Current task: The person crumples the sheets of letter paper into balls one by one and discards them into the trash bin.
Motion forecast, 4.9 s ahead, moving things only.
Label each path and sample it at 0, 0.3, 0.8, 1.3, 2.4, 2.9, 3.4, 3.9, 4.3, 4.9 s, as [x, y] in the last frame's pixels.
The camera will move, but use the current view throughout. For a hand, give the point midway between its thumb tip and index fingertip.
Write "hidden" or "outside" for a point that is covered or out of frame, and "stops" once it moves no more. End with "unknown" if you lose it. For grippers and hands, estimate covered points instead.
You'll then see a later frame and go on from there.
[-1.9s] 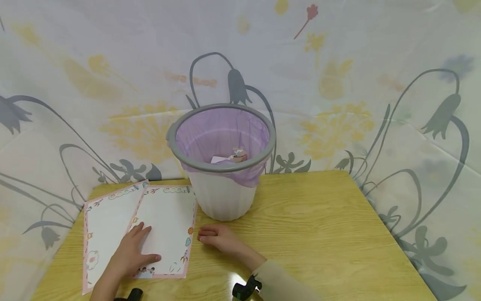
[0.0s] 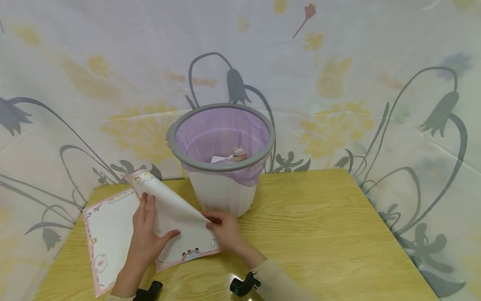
pink-bordered letter paper sheet: [173, 220] [187, 220] [200, 213] [211, 216] [232, 225] [234, 227] [237, 227] [236, 229] stops
left hand: [169, 214] [170, 208] [181, 205] [179, 205] [200, 217] [213, 226] [216, 234] [222, 238] [224, 231] [227, 219]
right hand: [206, 219] [220, 215] [231, 221] [240, 215] [253, 219] [257, 217] [256, 213] [247, 228] [246, 231] [247, 234]

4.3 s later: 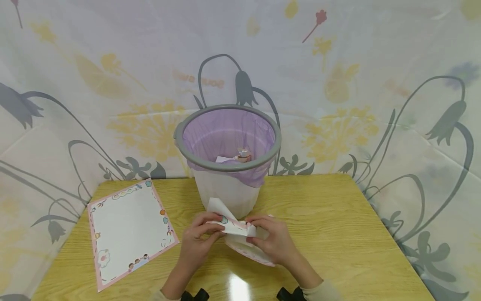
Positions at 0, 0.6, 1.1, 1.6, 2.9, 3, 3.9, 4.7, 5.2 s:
left hand: [228, 231] [231, 219] [236, 230] [241, 232] [236, 223] [234, 223] [236, 228] [246, 230] [239, 222]
right hand: [249, 232] [251, 234] [254, 235] [253, 230] [259, 224] [260, 227] [242, 233] [253, 230] [259, 230]

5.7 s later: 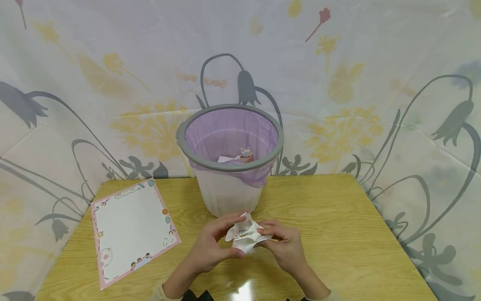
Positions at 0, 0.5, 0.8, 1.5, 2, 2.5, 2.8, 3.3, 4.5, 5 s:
pink-bordered letter paper sheet: [247, 233] [250, 237] [251, 242] [250, 240] [255, 227] [253, 224] [252, 227] [251, 228] [249, 238] [250, 237]
right hand: [257, 237] [257, 242] [255, 244] [255, 238] [261, 224] [259, 223] [259, 227] [255, 227] [253, 232] [260, 236]

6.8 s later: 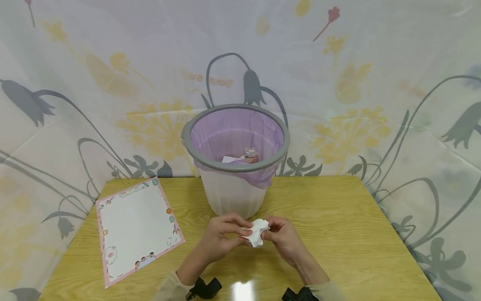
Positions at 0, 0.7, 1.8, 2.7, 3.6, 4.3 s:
left hand: [254, 237] [260, 231] [255, 227] [253, 233] [255, 230] [255, 223]
right hand: [262, 231] [264, 233] [262, 223] [254, 233] [256, 230] [258, 222]

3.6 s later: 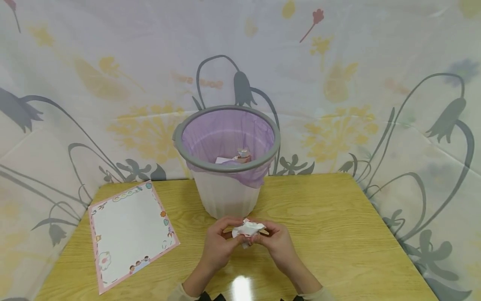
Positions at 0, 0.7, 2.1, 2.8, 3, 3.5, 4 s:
pink-bordered letter paper sheet: [248, 230] [249, 223] [274, 203] [301, 174] [306, 162] [304, 134] [281, 115]
left hand: [249, 229] [248, 222] [187, 158] [192, 153] stops
right hand: [250, 229] [252, 221] [279, 201] [307, 171] [312, 159] [309, 130] [288, 107]

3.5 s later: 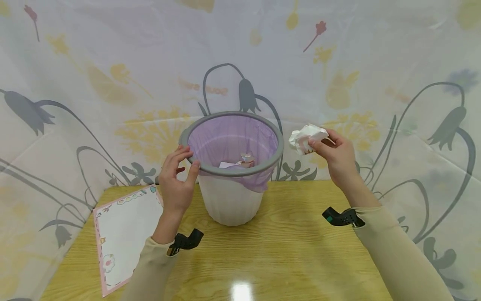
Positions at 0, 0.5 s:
pink-bordered letter paper sheet: [307, 139] [285, 120]
right hand: [312, 136] [292, 113]

